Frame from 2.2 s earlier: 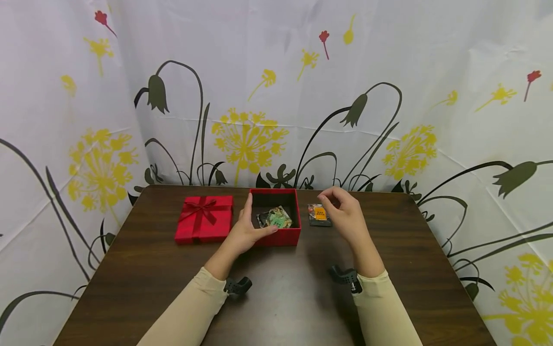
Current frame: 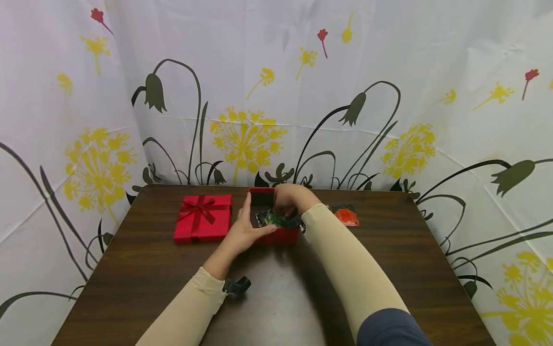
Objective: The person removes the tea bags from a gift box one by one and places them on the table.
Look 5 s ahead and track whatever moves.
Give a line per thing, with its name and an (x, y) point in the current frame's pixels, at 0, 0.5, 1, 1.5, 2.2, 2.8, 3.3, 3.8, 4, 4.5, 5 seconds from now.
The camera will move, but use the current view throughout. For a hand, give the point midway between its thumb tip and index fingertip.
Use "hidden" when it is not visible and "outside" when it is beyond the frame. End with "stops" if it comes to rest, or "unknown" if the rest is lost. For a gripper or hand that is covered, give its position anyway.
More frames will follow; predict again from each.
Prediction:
green tea bag: (275, 217) (274, 218) (272, 218) (268, 215) (268, 204) (281, 192) (319, 189) (370, 193) (383, 190) (383, 207) (379, 214)
right hand: (266, 211) (262, 212) (261, 212) (259, 204) (261, 203) (274, 190) (310, 192) (362, 186) (372, 187) (377, 206) (373, 211)

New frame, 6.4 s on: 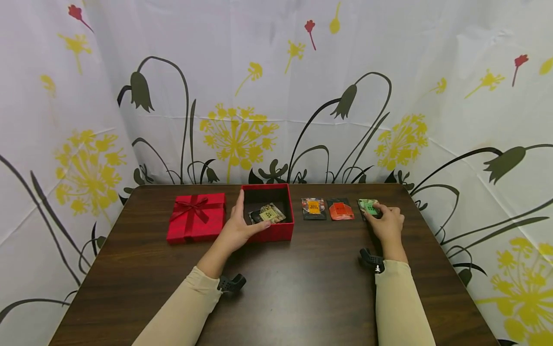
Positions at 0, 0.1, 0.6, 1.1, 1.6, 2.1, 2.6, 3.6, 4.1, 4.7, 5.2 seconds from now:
right hand: (358, 208) (358, 207) (358, 206) (360, 205) (368, 202) (345, 185) (293, 179) (251, 197) (251, 199) (252, 209) (253, 211)

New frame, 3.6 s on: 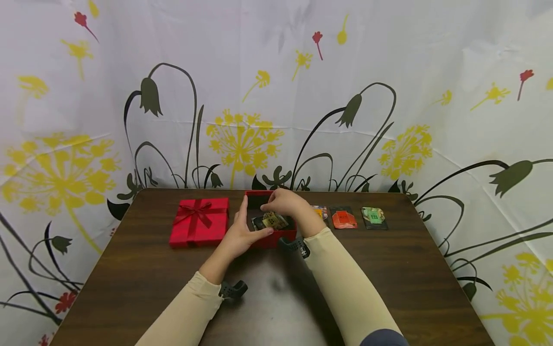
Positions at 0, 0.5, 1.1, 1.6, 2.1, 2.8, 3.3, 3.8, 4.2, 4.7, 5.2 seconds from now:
pale yellow tea bag: (270, 221) (272, 222) (260, 223) (259, 222) (260, 219) (259, 216) (263, 207) (276, 200) (294, 202) (319, 215) (325, 238)
right hand: (255, 208) (255, 209) (256, 219) (256, 221) (252, 217) (249, 214) (251, 203) (259, 199) (284, 197) (308, 206) (313, 226)

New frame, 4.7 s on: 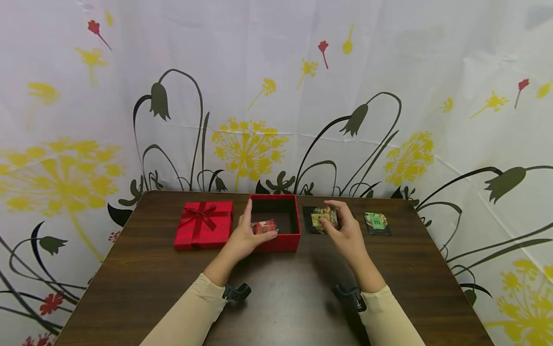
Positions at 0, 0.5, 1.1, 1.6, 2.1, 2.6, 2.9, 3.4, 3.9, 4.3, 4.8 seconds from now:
pale yellow tea bag: (321, 219) (326, 242) (322, 254) stops
right hand: (310, 209) (315, 229) (309, 244) (307, 244) (308, 248) (307, 248) (307, 248) (308, 245) (310, 240) (304, 232) (292, 211)

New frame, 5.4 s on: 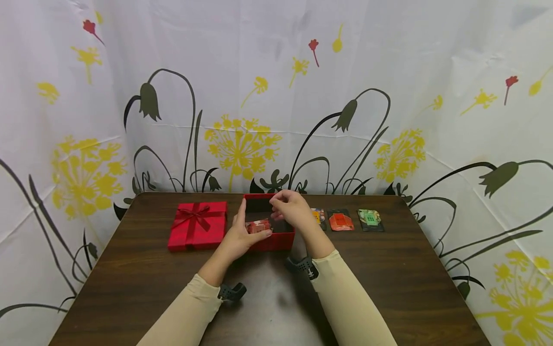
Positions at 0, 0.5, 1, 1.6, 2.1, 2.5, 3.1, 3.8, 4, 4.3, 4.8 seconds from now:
pinkish-red tea bag: (258, 226) (258, 226) (258, 226) (257, 227) (256, 225) (256, 223) (257, 219) (273, 205) (279, 208) (285, 222) (305, 233)
right hand: (260, 201) (255, 206) (254, 209) (250, 214) (248, 222) (248, 220) (248, 210) (265, 202) (270, 203) (278, 211) (296, 223)

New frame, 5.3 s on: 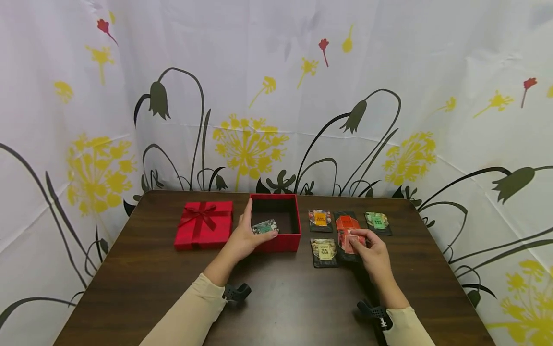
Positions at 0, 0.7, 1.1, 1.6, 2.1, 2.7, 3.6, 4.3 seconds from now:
pinkish-red tea bag: (349, 244) (352, 252) (354, 251) (352, 251) (351, 251) (350, 250) (355, 255) (355, 255)
right hand: (337, 233) (341, 244) (343, 243) (338, 245) (338, 243) (343, 239) (308, 208) (267, 195)

